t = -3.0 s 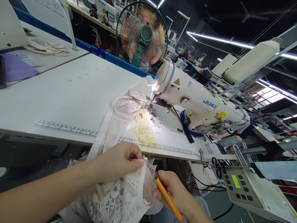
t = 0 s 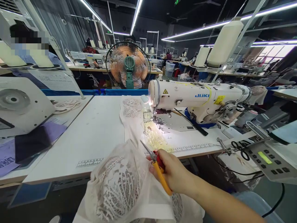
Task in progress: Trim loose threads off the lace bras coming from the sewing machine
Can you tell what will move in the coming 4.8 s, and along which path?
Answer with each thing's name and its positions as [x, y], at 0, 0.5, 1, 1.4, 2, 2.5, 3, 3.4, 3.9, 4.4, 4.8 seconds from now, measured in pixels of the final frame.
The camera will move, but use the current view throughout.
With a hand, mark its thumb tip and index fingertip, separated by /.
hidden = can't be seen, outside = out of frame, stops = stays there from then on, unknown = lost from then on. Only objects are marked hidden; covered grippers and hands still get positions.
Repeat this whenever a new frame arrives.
scissors with orange and red handles: [157, 164] [121, 199] [147, 163] [131, 173] [132, 163] [141, 155] [158, 195] [157, 194] [153, 195] [157, 180] [157, 169]
pale pink lace bra: [123, 186] [132, 192] [129, 209] [134, 207] [136, 198] [134, 199] [131, 204] [131, 204] [129, 206] [132, 203] [146, 207]
right hand: [151, 172]/[156, 167] outside [155, 169]/[155, 165] [142, 180]/[146, 170] [140, 170]/[145, 163] [138, 176]/[148, 162] outside/[170, 206] [157, 221]/[170, 205] outside/[167, 203] [150, 198]/[163, 193] [149, 186]/[156, 179]

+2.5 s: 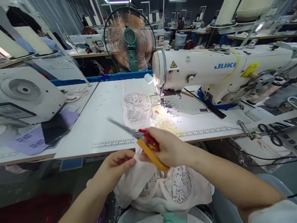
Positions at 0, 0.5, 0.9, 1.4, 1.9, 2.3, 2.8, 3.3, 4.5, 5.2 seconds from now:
scissors with orange and red handles: [144, 140] [164, 176] [163, 176] [158, 176] [163, 163] [162, 155] [207, 141] [171, 167] [191, 135] [184, 160]
pale pink lace bra: [139, 180] [139, 184] [138, 183] [136, 185] [140, 182] [150, 188] [158, 178] [155, 188] [168, 177] [162, 178]
left hand: [138, 160]/[137, 159] [135, 162]/[132, 164] [131, 162]/[128, 164] [132, 164]/[129, 167] [135, 164]/[132, 167] [149, 167]/[145, 158] [138, 168]/[139, 173] [138, 172]/[144, 173] [173, 150]/[169, 159] [168, 150]/[161, 156]
right hand: [142, 160]/[152, 146] [162, 204]/[176, 186] [162, 200]/[176, 186] [159, 205]/[173, 185] [156, 179]/[169, 175] [153, 171]/[160, 165] [195, 146]/[199, 143] [172, 173]/[177, 171] [178, 151]/[183, 143] [188, 183]/[190, 168]

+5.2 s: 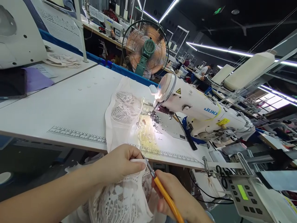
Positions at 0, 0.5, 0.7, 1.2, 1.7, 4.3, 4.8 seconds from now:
scissors with orange and red handles: [158, 181] [162, 178] [174, 186] [163, 209] [170, 177] [111, 153] [88, 159]
pale pink lace bra: [124, 198] [123, 200] [123, 199] [108, 204] [117, 202] stops
pale pink lace bra: [124, 110] [124, 110] [124, 110] [124, 110] [124, 110] [28, 222] [75, 194]
left hand: [148, 166]/[138, 171] [145, 165]/[136, 170] [143, 164]/[134, 168] [90, 166]/[83, 180] [86, 130]/[90, 130] [20, 207]/[8, 219] [76, 179]/[89, 171]
right hand: [157, 211]/[159, 192] [153, 186]/[162, 188] [153, 200]/[157, 189] outside [163, 179]/[170, 185] [116, 160]/[121, 157] [104, 170]/[109, 164]

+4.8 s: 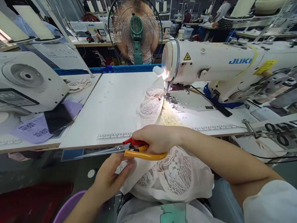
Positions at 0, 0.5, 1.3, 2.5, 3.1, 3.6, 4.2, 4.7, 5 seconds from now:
scissors with orange and red handles: [128, 149] [131, 143] [128, 147] [148, 164] [154, 156] [209, 148] [178, 163] [188, 166] [192, 155]
pale pink lace bra: [132, 173] [140, 167] [142, 168] [126, 175] [147, 193] [145, 178] [157, 186] [148, 191] [144, 194]
left hand: [127, 164]/[133, 157] [134, 156]/[131, 160] [138, 153]/[138, 153] [122, 150]/[118, 160] [144, 170]/[143, 164] [135, 168]/[135, 175] [146, 163]/[144, 172] [128, 154]/[125, 158] [146, 146]/[145, 150]
right hand: [143, 154]/[145, 149] [142, 147]/[143, 143] [142, 152]/[144, 145] [137, 185]/[153, 172] [148, 177]/[152, 162] [200, 146]/[208, 147] [183, 170]/[187, 164] [180, 173]/[188, 171] [177, 160]/[179, 154]

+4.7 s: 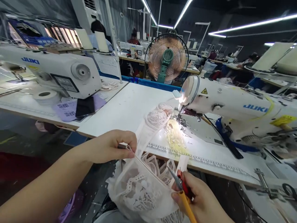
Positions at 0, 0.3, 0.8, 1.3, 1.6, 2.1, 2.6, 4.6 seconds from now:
scissors with orange and red handles: [183, 192] [190, 180] [185, 151] [185, 145] [184, 143] [181, 166] [179, 166] [212, 195]
pale pink lace bra: [144, 192] [145, 187] [148, 184] [152, 185] [152, 183] [150, 178] [148, 179] [153, 191]
left hand: [135, 154]/[131, 157] [152, 153]/[150, 156] [168, 159]/[156, 162] [164, 154]/[151, 162] [166, 151]/[155, 159] [162, 149]/[156, 155] [162, 149]/[157, 154] [128, 128]/[125, 128]
right hand: [174, 195]/[182, 197] [174, 179]/[178, 174] [164, 160]/[175, 154] [166, 152]/[176, 149] [164, 148]/[175, 146] [183, 185]/[185, 175] [172, 180]/[183, 177] [221, 207]/[222, 207]

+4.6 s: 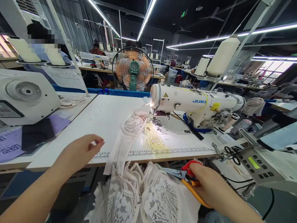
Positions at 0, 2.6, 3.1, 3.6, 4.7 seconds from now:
scissors with orange and red handles: [188, 177] [132, 176] [97, 217] [139, 160] [127, 160]
pale pink lace bra: [135, 124] [92, 199] [106, 208] [106, 216] [122, 199]
right hand: [195, 183]/[195, 182] [132, 192]/[136, 178] outside [145, 165]/[148, 161] [130, 167]/[134, 161]

